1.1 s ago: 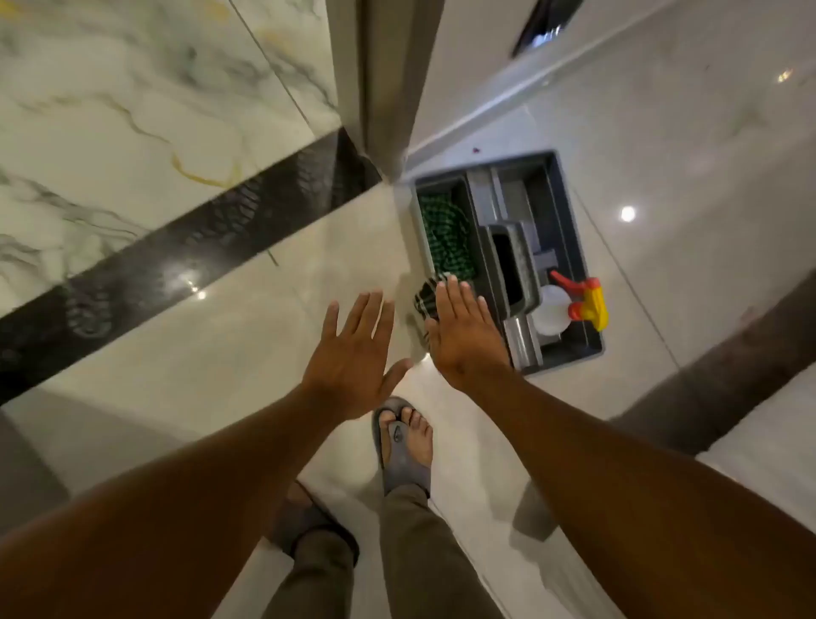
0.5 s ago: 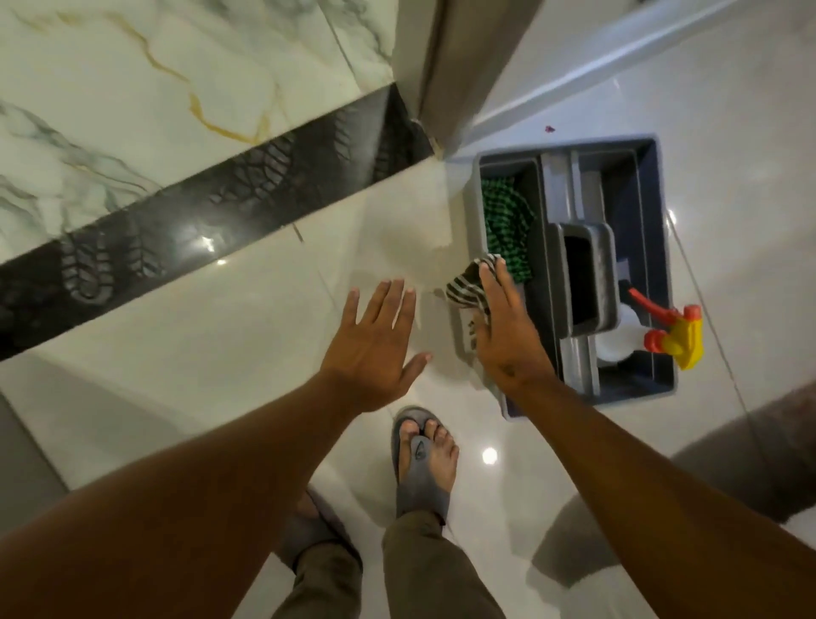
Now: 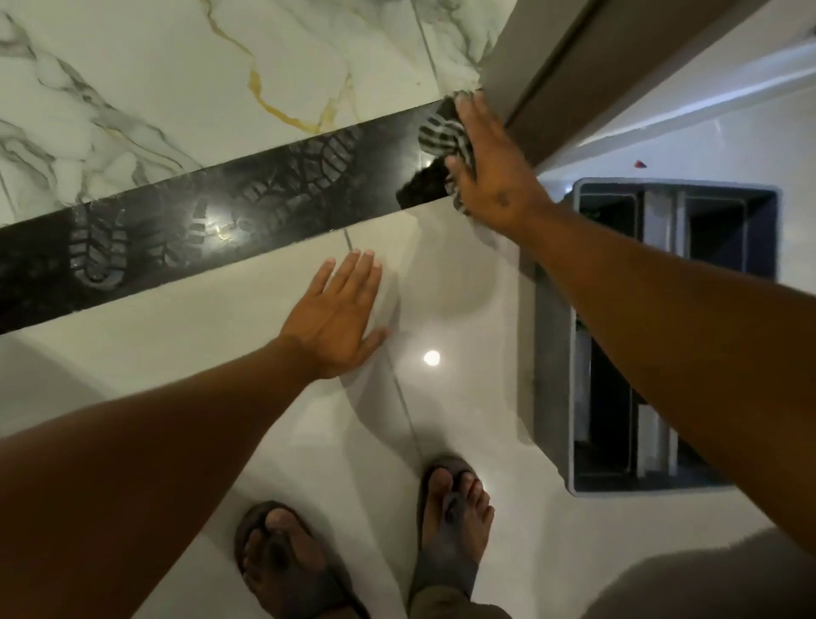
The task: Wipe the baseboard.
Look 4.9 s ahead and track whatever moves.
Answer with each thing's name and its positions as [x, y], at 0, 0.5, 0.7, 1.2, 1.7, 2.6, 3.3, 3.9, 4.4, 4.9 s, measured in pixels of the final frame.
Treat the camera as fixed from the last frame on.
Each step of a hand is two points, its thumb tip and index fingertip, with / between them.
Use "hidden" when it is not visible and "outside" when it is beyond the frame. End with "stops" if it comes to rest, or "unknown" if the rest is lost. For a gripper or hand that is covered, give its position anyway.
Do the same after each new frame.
striped grey and white rag: [446, 147] [429, 143] [432, 185] [442, 152] [401, 142] [328, 177] [264, 215] [211, 240] [121, 230] [89, 245]
left hand: [391, 324]/[375, 260] [364, 344]/[358, 281] [348, 348]/[343, 287] [356, 332]/[350, 274] [364, 328]/[359, 268] [290, 354]/[276, 299] [199, 362]/[160, 319] [165, 370]/[105, 344] [170, 361]/[98, 344] [154, 368]/[73, 379]
right hand: [447, 164]/[460, 107] [381, 137]/[418, 105] [405, 212]/[419, 171] [414, 166]/[446, 128] [349, 136]/[361, 108] [276, 177]/[296, 137] [244, 254]/[227, 216] [194, 283]/[176, 245] [60, 250]/[73, 207] [38, 279]/[34, 235]

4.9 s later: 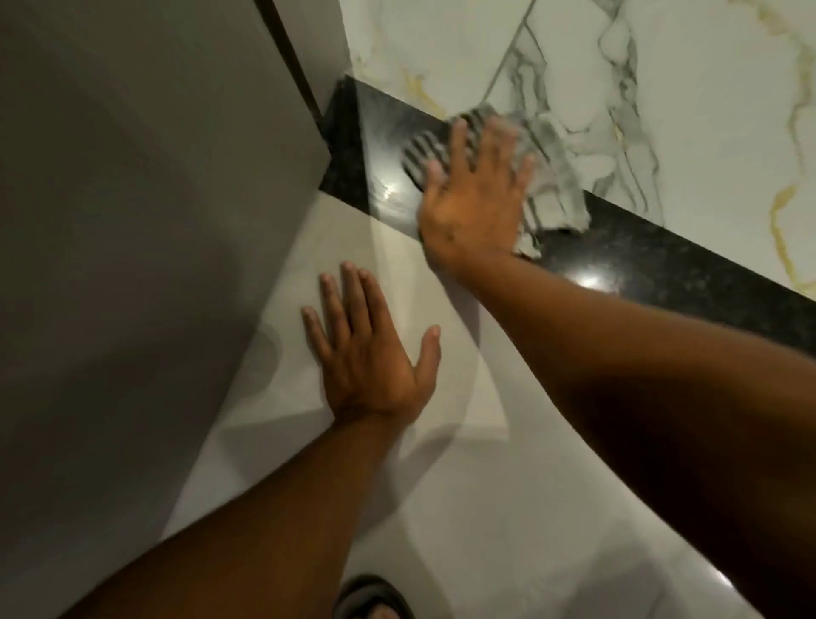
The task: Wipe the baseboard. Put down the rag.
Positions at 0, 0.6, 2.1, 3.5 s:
striped grey and white rag: [500, 176] [410, 75] outside outside
left hand: [427, 333]/[357, 274] [434, 321]/[359, 256] [732, 490]/[720, 383] outside
right hand: [436, 166]/[466, 123] [351, 114]/[345, 68] outside outside

